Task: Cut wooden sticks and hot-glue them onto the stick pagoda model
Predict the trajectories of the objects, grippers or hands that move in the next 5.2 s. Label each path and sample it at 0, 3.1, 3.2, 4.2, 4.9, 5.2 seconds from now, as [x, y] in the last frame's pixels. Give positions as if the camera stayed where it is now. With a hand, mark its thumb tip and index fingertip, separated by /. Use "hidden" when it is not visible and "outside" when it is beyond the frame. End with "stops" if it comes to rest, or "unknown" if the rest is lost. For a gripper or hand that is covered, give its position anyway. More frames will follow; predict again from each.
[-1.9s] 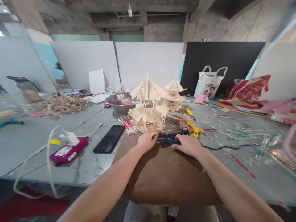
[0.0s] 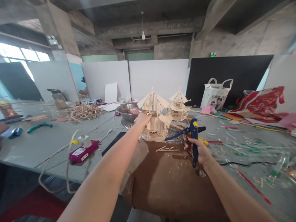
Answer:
blue-handled cutters: [191, 134] [184, 143] [184, 142] [196, 133] [204, 135] [200, 134]
right hand: [188, 139]/[187, 136] [183, 144]/[183, 146] [183, 143]/[183, 146] [194, 139]/[191, 134] [200, 136]/[199, 134] [194, 137]/[194, 136]

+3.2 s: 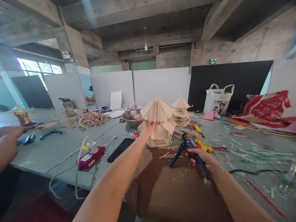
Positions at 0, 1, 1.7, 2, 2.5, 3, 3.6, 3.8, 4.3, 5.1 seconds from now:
blue-handled cutters: [187, 148] [199, 139] [208, 140] [205, 140] [202, 140] [201, 141] [198, 141] [196, 141] [195, 141] [188, 145]
thin wooden stick: [169, 157] [169, 157] [169, 157] [169, 157] [176, 155] [177, 152] [174, 150] [174, 150] [174, 149] [174, 147]
left hand: [154, 122]/[154, 123] [184, 148]/[183, 153] [170, 152]/[170, 152] [169, 153]/[169, 155] [173, 154]/[172, 153] [173, 153]/[172, 154] [175, 152]/[174, 151] [179, 154]/[176, 153] [179, 150]/[177, 151] [178, 143]/[176, 149]
right hand: [187, 150]/[187, 152] [197, 145]/[195, 140] [203, 142]/[202, 139] [198, 143]/[197, 142] [195, 145]/[194, 143] [194, 146]/[193, 143] [193, 147]/[192, 144] [193, 147]/[192, 145] [192, 147]/[191, 146] [187, 151]/[185, 141]

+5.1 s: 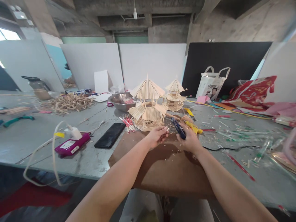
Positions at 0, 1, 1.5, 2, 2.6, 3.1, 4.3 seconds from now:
blue-handled cutters: [179, 129] [172, 138] [174, 137] [188, 124] [185, 127] stops
right hand: [178, 134]/[177, 125] [176, 141]/[170, 134] [175, 141]/[172, 132] [184, 129]/[185, 120] [182, 131]/[182, 123] stops

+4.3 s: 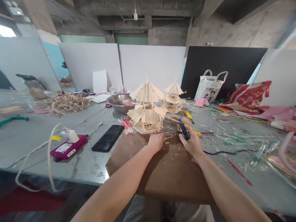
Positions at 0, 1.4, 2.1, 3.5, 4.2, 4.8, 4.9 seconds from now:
blue-handled cutters: [184, 130] [182, 130] [182, 131] [180, 132] [189, 131] [185, 137] [185, 137]
thin wooden stick: [167, 138] [169, 140] [167, 136] [175, 148] [168, 138] [166, 136] [166, 136]
left hand: [165, 138]/[164, 139] [168, 143]/[166, 143] [165, 139]/[163, 141] [173, 150]/[171, 148] [167, 141]/[165, 142] [164, 140]/[162, 141] [164, 140]/[162, 141]
right hand: [181, 134]/[181, 128] [181, 135]/[181, 126] [180, 136]/[180, 126] [179, 137]/[179, 127] [181, 137]/[181, 133] stops

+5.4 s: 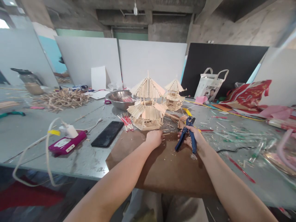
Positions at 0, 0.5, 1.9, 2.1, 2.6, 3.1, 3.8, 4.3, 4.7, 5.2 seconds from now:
blue-handled cutters: [187, 132] [192, 126] [175, 131] stops
left hand: [164, 136]/[161, 137] [165, 131]/[163, 134] [171, 130]/[171, 134] [170, 130]/[172, 133] [170, 130]/[171, 134] [170, 131]/[172, 134] [170, 131]/[170, 132] [172, 132]/[172, 137] [172, 130]/[173, 134] [173, 131]/[172, 136]
right hand: [186, 128]/[184, 129] [187, 126]/[186, 125] [176, 138]/[174, 128] [177, 139]/[175, 129] [176, 138]/[176, 130] [177, 138]/[175, 129] [176, 138]/[176, 132] stops

